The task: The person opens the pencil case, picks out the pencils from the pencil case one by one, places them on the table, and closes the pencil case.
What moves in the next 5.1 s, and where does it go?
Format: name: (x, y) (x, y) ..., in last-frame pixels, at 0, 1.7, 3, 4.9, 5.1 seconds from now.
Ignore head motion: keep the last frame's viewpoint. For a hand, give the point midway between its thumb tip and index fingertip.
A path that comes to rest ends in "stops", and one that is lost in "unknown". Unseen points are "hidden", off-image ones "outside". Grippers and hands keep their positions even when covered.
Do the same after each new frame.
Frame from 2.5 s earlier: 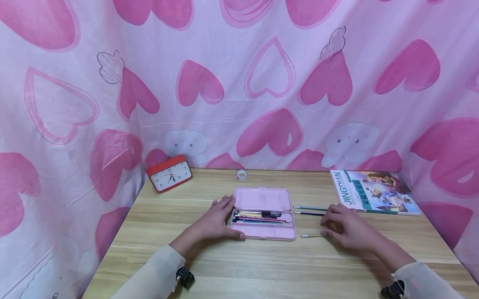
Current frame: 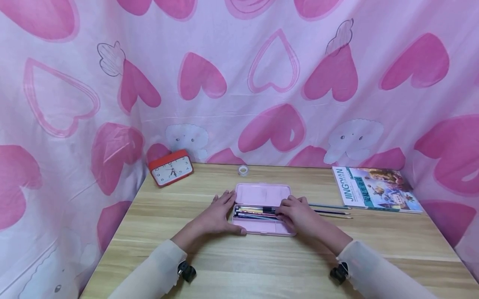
dark striped pencil: (260, 213) (271, 206) (320, 212) (324, 213) (325, 213)
right hand: (278, 218) (288, 212) (334, 218) (338, 220) (338, 220)

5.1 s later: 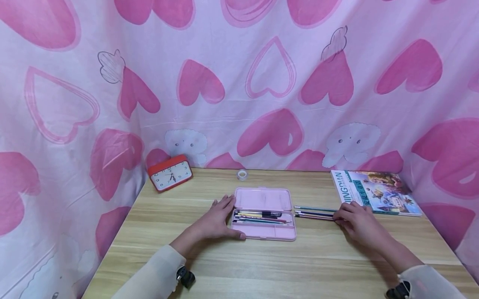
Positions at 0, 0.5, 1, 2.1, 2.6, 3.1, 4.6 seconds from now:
right hand: (338, 224) (338, 224) (324, 213) (282, 225) (280, 222) (276, 221) (269, 215)

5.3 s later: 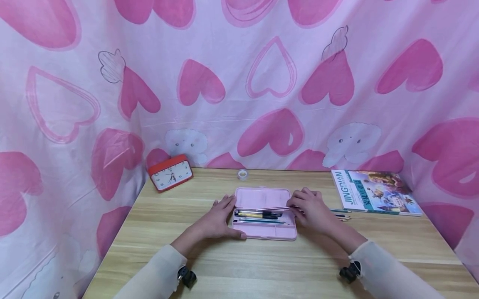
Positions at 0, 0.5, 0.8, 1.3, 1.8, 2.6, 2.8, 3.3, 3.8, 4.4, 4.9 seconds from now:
red pencil: (271, 208) (291, 211) (308, 214) (325, 219) (326, 221) stops
right hand: (290, 211) (310, 214) (321, 218) (331, 222) (332, 224) (325, 220) (319, 218) (300, 218) (284, 222) (280, 224) (278, 224)

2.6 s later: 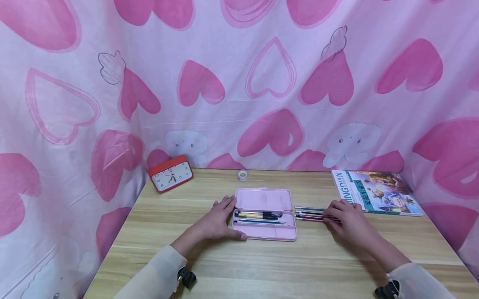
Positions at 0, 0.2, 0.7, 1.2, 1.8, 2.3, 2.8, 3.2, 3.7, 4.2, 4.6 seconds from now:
right hand: (325, 221) (319, 218) (300, 218) (284, 223) (280, 224) (278, 225) (277, 225) (277, 225) (271, 222) (263, 218) (255, 218)

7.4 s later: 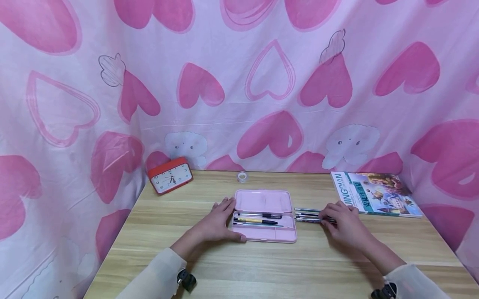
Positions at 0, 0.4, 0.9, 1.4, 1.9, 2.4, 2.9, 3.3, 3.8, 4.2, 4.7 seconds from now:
gray-blue pencil: (320, 219) (320, 220) (319, 220) (319, 219) (308, 219) hidden hidden hidden hidden hidden hidden
right hand: (322, 224) (321, 225) (321, 225) (321, 225) (312, 219) (291, 222) (280, 228) (278, 229) (277, 229) (271, 225) (260, 222)

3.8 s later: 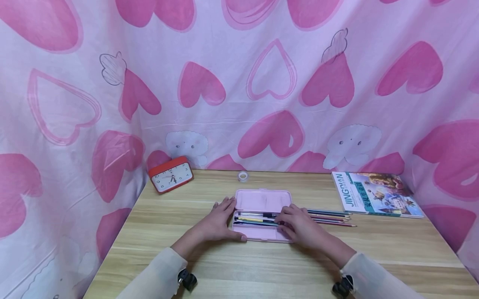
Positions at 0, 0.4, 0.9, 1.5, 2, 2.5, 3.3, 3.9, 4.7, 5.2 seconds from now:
light blue pencil: (260, 223) (260, 220) (259, 218) (257, 217) (273, 212) (306, 208) (322, 220) (322, 221) (326, 221) (326, 221)
right hand: (277, 229) (271, 225) (261, 222) (257, 220) (274, 216) (309, 212) (323, 225) (323, 227) (322, 227) (291, 228)

